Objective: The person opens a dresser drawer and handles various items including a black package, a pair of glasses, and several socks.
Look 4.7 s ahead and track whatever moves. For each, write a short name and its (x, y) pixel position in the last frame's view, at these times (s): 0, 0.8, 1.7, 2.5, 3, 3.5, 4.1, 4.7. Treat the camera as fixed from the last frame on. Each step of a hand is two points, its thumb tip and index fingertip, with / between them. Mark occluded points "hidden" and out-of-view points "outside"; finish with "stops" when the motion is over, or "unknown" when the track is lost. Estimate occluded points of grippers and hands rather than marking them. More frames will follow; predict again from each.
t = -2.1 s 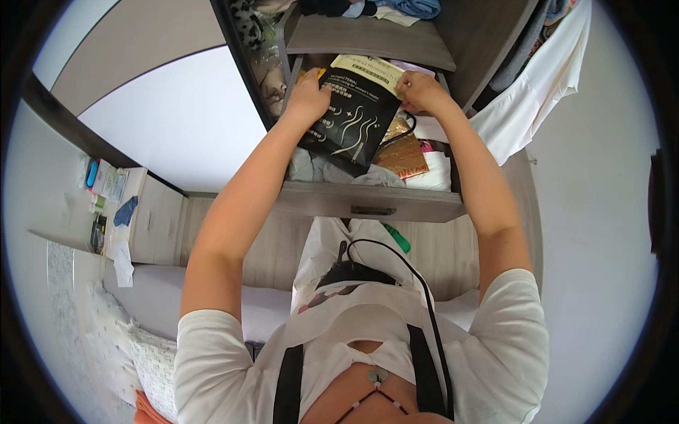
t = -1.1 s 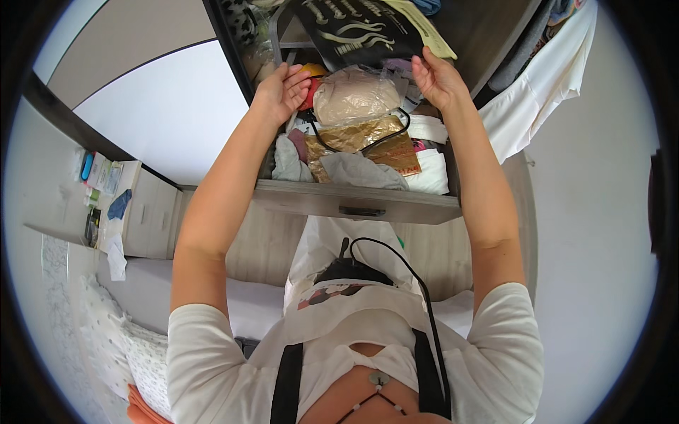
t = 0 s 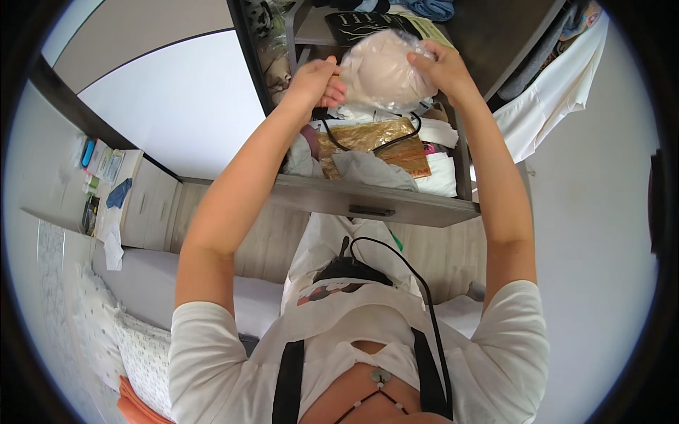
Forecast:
clear plastic bag of beige pads: (386, 72) (371, 70) (378, 92) (382, 97) (386, 83) (388, 86) (310, 62) (282, 55)
black power cord: (386, 144) (386, 144) (386, 144) (386, 144) (386, 144) (386, 144) (377, 153) (421, 98)
left hand: (332, 57)/(343, 75) (345, 52)/(365, 54) (349, 53)/(372, 63) (364, 64)/(377, 69) (347, 57)/(358, 53) (380, 83)/(381, 76) (281, 56)/(286, 51) (257, 56)/(258, 49)
right hand: (409, 58)/(411, 53) (410, 87)/(427, 51) (413, 84)/(412, 73) (418, 78)/(412, 74) (434, 72)/(425, 67) (437, 68)/(425, 63) (384, 159)/(379, 148) (435, 91)/(427, 92)

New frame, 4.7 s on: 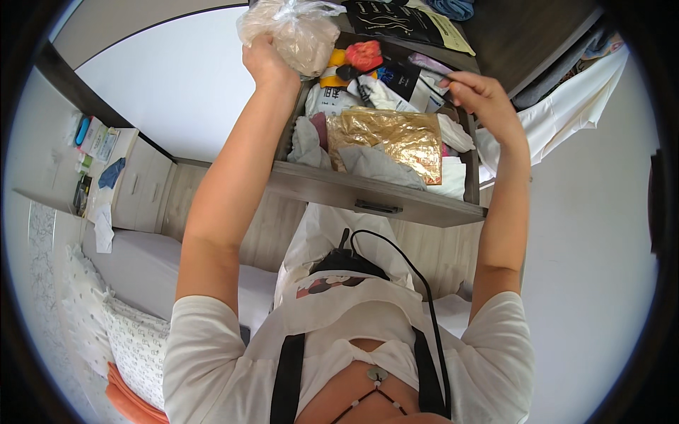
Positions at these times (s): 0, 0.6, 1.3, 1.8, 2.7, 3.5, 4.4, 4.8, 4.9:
clear plastic bag of beige pads: (295, 34) (333, 60) (347, 92) stops
black power cord: (437, 91) (548, 64) (601, 91) (585, 88) (563, 85) (445, 128) (422, 105) (370, 83) (344, 73)
left hand: (268, 32)/(269, 27) (307, 40)/(304, 35) (374, 81)/(414, 63) (390, 75)/(391, 64) (360, 36)/(368, 27) (358, 32)/(375, 33) (383, 50)/(402, 65) (343, 24)/(357, 35) (306, 12)/(323, 23)
right hand: (453, 85)/(444, 86) (544, 67)/(531, 57) (588, 90)/(574, 75) (565, 85)/(551, 72) (547, 90)/(534, 75) (509, 76)/(494, 63) (459, 68)/(449, 59) (463, 68)/(456, 58) (456, 84)/(449, 74)

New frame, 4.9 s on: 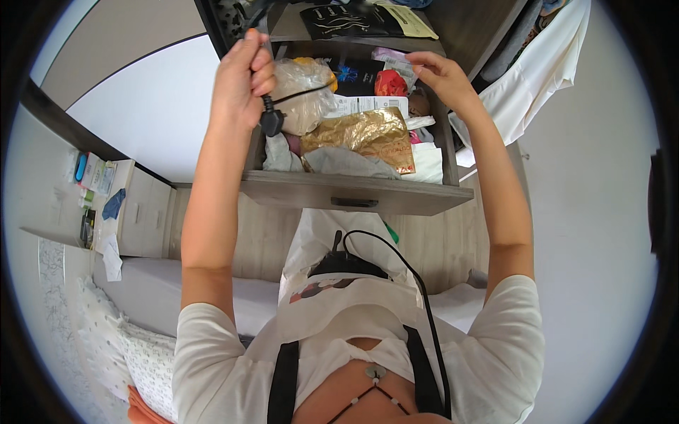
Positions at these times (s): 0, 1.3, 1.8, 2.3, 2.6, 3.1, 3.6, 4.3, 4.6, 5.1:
black power cord: (292, 79) (264, 93) (251, 104) (281, 92) (307, 75) (344, 101) (311, 120) stops
rolled red socks: (390, 84) (427, 124) (441, 103) (450, 127) (466, 119) (458, 127) (451, 126) (448, 136) (421, 141) (420, 134)
rolled tan stockings: (419, 103) (411, 105) (428, 68) (440, 88) (456, 85) (450, 95) (444, 94) (433, 97) (398, 103) (340, 112)
light grey sock: (348, 162) (348, 162) (348, 162) (348, 162) (348, 162) (348, 162) (369, 172) (350, 92) (340, 85) (329, 66)
left hand: (251, 32)/(268, 38) (224, 103)/(233, 101) (209, 109)/(225, 97) (232, 91)/(254, 84) (264, 51)/(289, 49) (323, 96)/(313, 58) (346, 179)/(375, 167) (335, 81)/(345, 66) (324, 63)/(338, 62) (299, 53)/(308, 51)
right hand: (416, 68)/(409, 60) (416, 116)/(415, 97) (434, 84)/(439, 55) (450, 100)/(446, 77) (468, 93)/(460, 79) (459, 104)/(455, 89) (455, 104)/(450, 89) (447, 109)/(442, 86) (420, 119)/(411, 86) (368, 54)/(364, 46)

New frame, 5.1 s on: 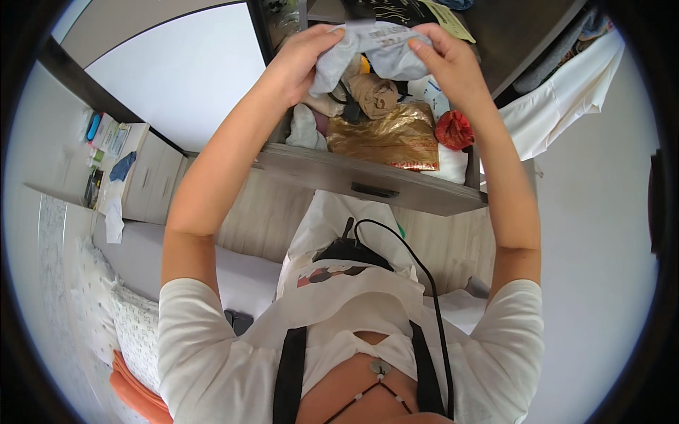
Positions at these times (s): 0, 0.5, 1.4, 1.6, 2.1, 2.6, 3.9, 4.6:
light grey sock: (371, 49) (323, 60) (358, 34) (358, 37) (393, 23) (418, 43) (385, 59) (388, 61)
light grey sock: (303, 127) (303, 127) (427, 71) (428, 74) (414, 77) (430, 78) (415, 92) (423, 94)
left hand: (341, 32)/(349, 32) (310, 41)/(314, 38) (333, 1)/outside (339, 6)/outside (364, 17)/(372, 24) (406, 62)/(405, 48) (373, 45)/(375, 43) (370, 34)/(392, 45)
right hand: (411, 44)/(407, 36) (347, 34)/(342, 21) (415, 44)/(419, 32) (412, 50)/(419, 40) (428, 36)/(412, 39) (444, 38)/(425, 38) (405, 44)/(390, 53) (408, 55)/(396, 38)

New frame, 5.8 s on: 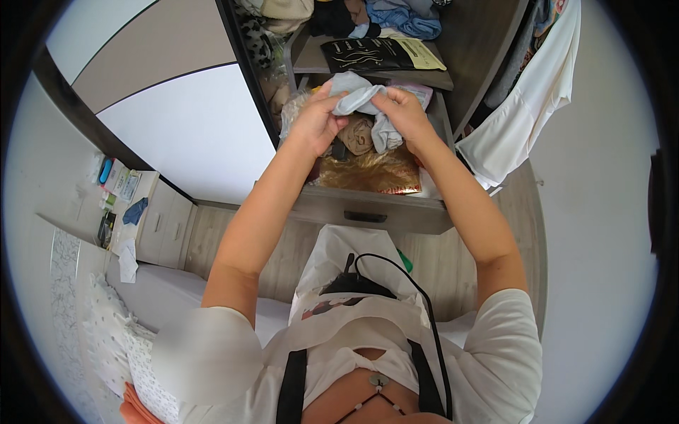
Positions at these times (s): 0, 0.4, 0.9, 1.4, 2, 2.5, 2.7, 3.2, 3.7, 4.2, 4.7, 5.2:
light grey sock: (353, 93) (358, 91) (355, 85) (372, 101) (366, 114) (360, 106) (364, 109) (366, 98) (363, 97) (345, 132) (351, 135) (346, 138)
light grey sock: (385, 134) (391, 131) (392, 130) (391, 135) (398, 131) (399, 136) (394, 140) (395, 135) (394, 138) (391, 107) (371, 96) (372, 94)
left hand: (346, 92)/(349, 82) (365, 100)/(361, 88) (342, 97)/(342, 92) (356, 98)/(357, 92) (369, 115)/(367, 89) (353, 96)/(348, 88) (352, 90)/(348, 84) (358, 89)/(370, 80) (359, 100)/(362, 77) (360, 103)/(357, 101) (358, 103)/(348, 101) (356, 105)/(354, 99)
right hand: (371, 96)/(370, 98) (376, 96)/(377, 100) (379, 95)/(369, 88) (376, 105)/(369, 101) (382, 95)/(375, 90) (374, 98)/(371, 92) (368, 109)/(369, 99) (378, 94)/(370, 95) (377, 94)/(367, 102) (404, 80)/(395, 72) (395, 81)/(378, 71) (397, 79)/(390, 77)

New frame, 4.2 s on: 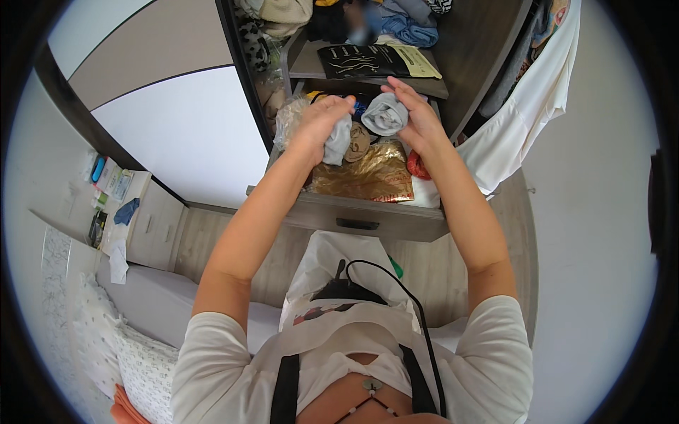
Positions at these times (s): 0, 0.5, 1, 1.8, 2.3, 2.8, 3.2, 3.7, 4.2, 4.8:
light grey sock: (337, 139) (343, 142) (338, 145) (349, 153) (343, 151) (336, 142) stops
light grey sock: (384, 114) (364, 103) (365, 101) (395, 118) (384, 116) (381, 132) (377, 122) (370, 121) (376, 127) (365, 122)
left hand: (353, 110)/(350, 108) (351, 110)/(341, 108) (349, 112)/(347, 106) (378, 123)/(374, 104) (368, 111)/(375, 109) (349, 91)/(360, 89) (362, 102)/(362, 100) (355, 102)/(357, 96) (360, 98)/(362, 113) (354, 98)/(353, 97)
right hand: (397, 88)/(389, 79) (388, 89)/(372, 79) (391, 87)/(383, 84) (393, 89)/(389, 83) (403, 78)/(395, 78) (385, 99)/(381, 97) (386, 96)/(378, 91) (378, 100)/(370, 91) (385, 113)/(372, 106) (376, 99)/(370, 89)

